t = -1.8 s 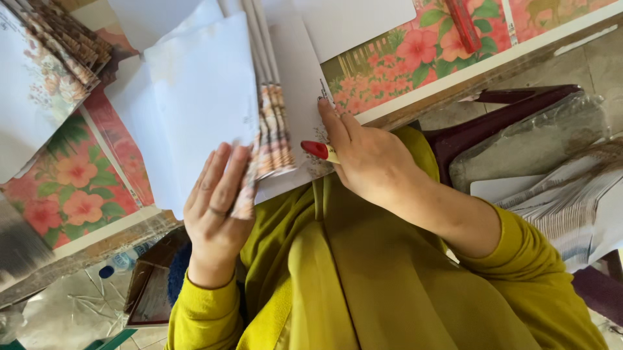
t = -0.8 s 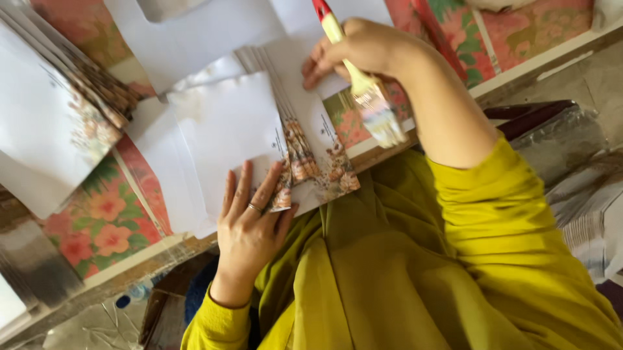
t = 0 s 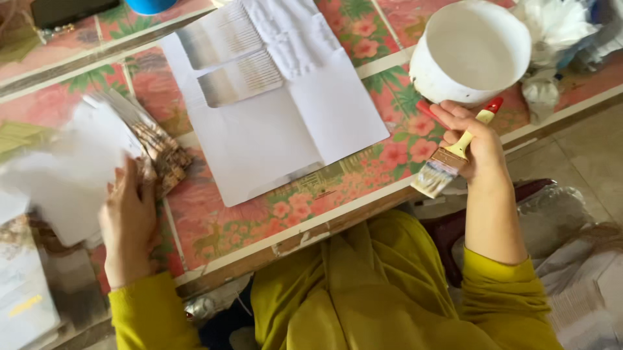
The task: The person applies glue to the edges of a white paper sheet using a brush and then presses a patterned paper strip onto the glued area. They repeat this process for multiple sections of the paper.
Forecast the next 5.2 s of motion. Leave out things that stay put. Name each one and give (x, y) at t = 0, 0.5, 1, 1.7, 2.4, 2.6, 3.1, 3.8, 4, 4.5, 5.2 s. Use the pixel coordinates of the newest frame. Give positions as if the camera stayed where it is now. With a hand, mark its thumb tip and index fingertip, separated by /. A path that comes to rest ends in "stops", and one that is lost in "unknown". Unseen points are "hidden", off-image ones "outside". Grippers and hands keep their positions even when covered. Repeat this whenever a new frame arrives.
paintbrush with yellow and red handle: (456, 151) (564, 22) (560, 47) (568, 159) (426, 262) (407, 263) (433, 262) (495, 222) (425, 226) (357, 208) (355, 213)
stack of folded floral envelopes: (83, 170) (156, 161) stops
white envelope sheet with floral print: hidden hidden hidden (286, 136) (329, 179) (331, 175) (335, 172) (339, 167) (331, 174) (299, 184) (301, 186)
left hand: (136, 180)/(126, 155) (250, 68)/(240, 42) (256, 74)/(250, 58) (275, 96)/(262, 81) (351, 226)/(358, 196) (354, 228)/(362, 200) (356, 227)/(363, 200) (351, 229)/(351, 195) (354, 231)/(357, 202) (269, 205)/(263, 180) (299, 219)/(297, 202)
right hand: (451, 122)/(441, 104) (568, 10)/(552, 17) (565, 27)/(554, 37) outside/(588, 156) (418, 271)/(415, 268) (407, 271)/(399, 271) (427, 268)/(424, 264) (490, 192)/(473, 186) (389, 189)/(384, 197) (351, 210)/(340, 173) (350, 216)/(339, 177)

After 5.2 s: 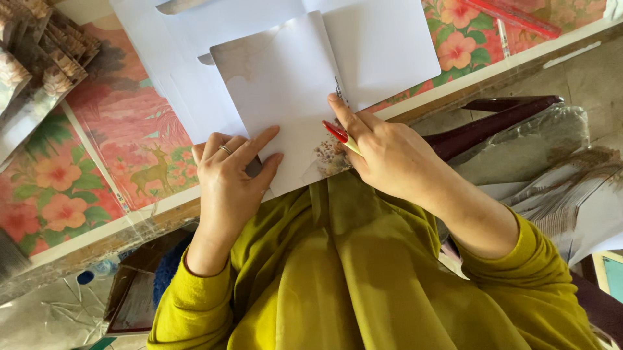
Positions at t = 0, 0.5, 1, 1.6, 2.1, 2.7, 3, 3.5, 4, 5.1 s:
paintbrush with yellow and red handle: (352, 146) (399, 82) (485, 54) (447, 182) (411, 204) (488, 171) (447, 168) (346, 123) (552, 136) (450, 179)
white envelope sheet with floral print: (280, 107) (285, 103) (288, 109) (226, 106) (235, 109) (235, 106) (240, 105) (155, 65) (192, 77) (232, 104)
white envelope sheet with floral print: hidden hidden (368, 41) (368, 41) (368, 41) (368, 41) (400, 68) (284, 95) (306, 93) (309, 97)
left hand: (278, 153)/(276, 131) (277, 154)/(298, 145) (336, 176)/(365, 148) (334, 166)/(307, 151) (333, 168)/(310, 156) (323, 172)/(313, 143) (333, 171)/(321, 155) (257, 184)/(242, 150) (296, 176)/(300, 156) (327, 169)/(302, 159)
right hand: (345, 149)/(335, 95) (353, 58)/(344, 68) (497, 2)/outside (439, 199)/(437, 198) (407, 213)/(402, 209) (490, 160)/(478, 156) (437, 113)/(429, 97) (342, 133)/(330, 80) (579, 135)/(557, 113) (440, 187)/(440, 177)

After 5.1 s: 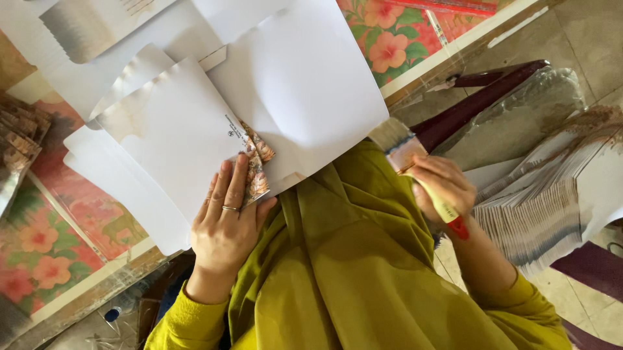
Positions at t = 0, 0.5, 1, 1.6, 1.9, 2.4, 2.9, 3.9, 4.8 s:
paintbrush with yellow and red handle: (421, 175) (399, 177) (299, 147) (515, 135) (367, 199) (375, 198) (481, 167) (288, 171) (378, 196)
white envelope sheet with floral print: (170, 151) (170, 154) (124, 130) (156, 124) (174, 147) (178, 149) (172, 147) (158, 163) (157, 161)
white envelope sheet with floral print: (297, 97) (309, 92) (242, 103) (246, 115) (263, 143) hidden hidden hidden hidden
white envelope sheet with floral print: hidden hidden (275, 83) (275, 83) (275, 83) (275, 83) (291, 94) (234, 127) (237, 148)
left hand: (277, 193)/(255, 186) (275, 201)/(263, 185) (278, 208)/(263, 197) (264, 171)/(241, 164) (276, 191)/(261, 176) (277, 194)/(266, 181) (228, 199)/(237, 198) (249, 233)/(231, 204) (268, 196)/(246, 184)
right hand: (413, 185)/(411, 174) (374, 120)/(356, 93) (294, 163)/(289, 146) (551, 161)/(524, 152) (369, 212)/(360, 205) (374, 205)/(367, 201) (491, 150)/(471, 151) (286, 178)/(264, 126) (386, 218)/(377, 211)

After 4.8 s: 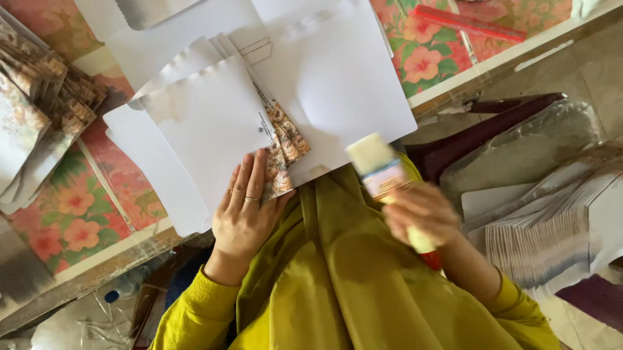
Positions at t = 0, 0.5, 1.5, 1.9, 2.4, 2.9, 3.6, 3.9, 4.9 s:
paintbrush with yellow and red handle: (397, 199) (375, 213) (398, 192) (317, 162) (315, 162) (364, 157) (474, 89) (511, 162) (445, 183)
white envelope sheet with floral print: (200, 141) (199, 141) (198, 149) (175, 154) (145, 135) (190, 129) (223, 157) (197, 145) (200, 137)
white envelope sheet with floral print: (331, 97) (331, 97) (324, 98) (247, 128) (238, 134) (280, 120) (277, 158) (278, 139) hidden
left hand: (295, 187)/(276, 173) (297, 187)/(280, 178) (289, 194)/(277, 183) (196, 201)/(214, 183) (187, 212)/(177, 195) (261, 180)/(265, 173) (276, 225)/(252, 227) (285, 194)/(263, 166) (286, 188)/(274, 169)
right hand: (403, 221)/(395, 214) (376, 222)/(372, 219) (351, 148)/(334, 129) (319, 166)/(305, 128) (316, 163)/(308, 129) (330, 143)/(321, 141) (491, 16)/(474, 10) (540, 175)/(524, 158) (433, 189)/(429, 183)

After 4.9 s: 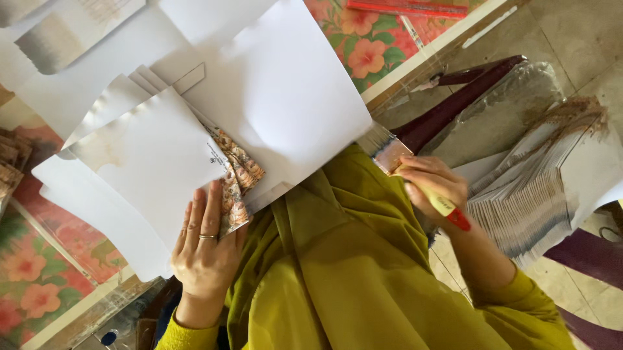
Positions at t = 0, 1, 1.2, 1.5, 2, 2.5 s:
paintbrush with yellow and red handle: (414, 175) (325, 173) (439, 124) (488, 127) (376, 181) (401, 172)
white envelope sheet with floral print: (141, 180) (179, 185) (119, 162) (123, 136) (161, 175) (166, 174)
white envelope sheet with floral print: (277, 112) (278, 158) (207, 136) (222, 105) hidden hidden
left hand: (248, 214)/(232, 195) (246, 237)/(252, 213) (205, 214)/(158, 238) (223, 170)/(203, 139) (263, 203)/(252, 196) (259, 206)/(253, 200)
right hand: (403, 182)/(399, 177) (287, 164)/(280, 150) (445, 73)/(433, 63) (526, 136)/(497, 123) (372, 188)/(366, 185) (391, 187)/(386, 179)

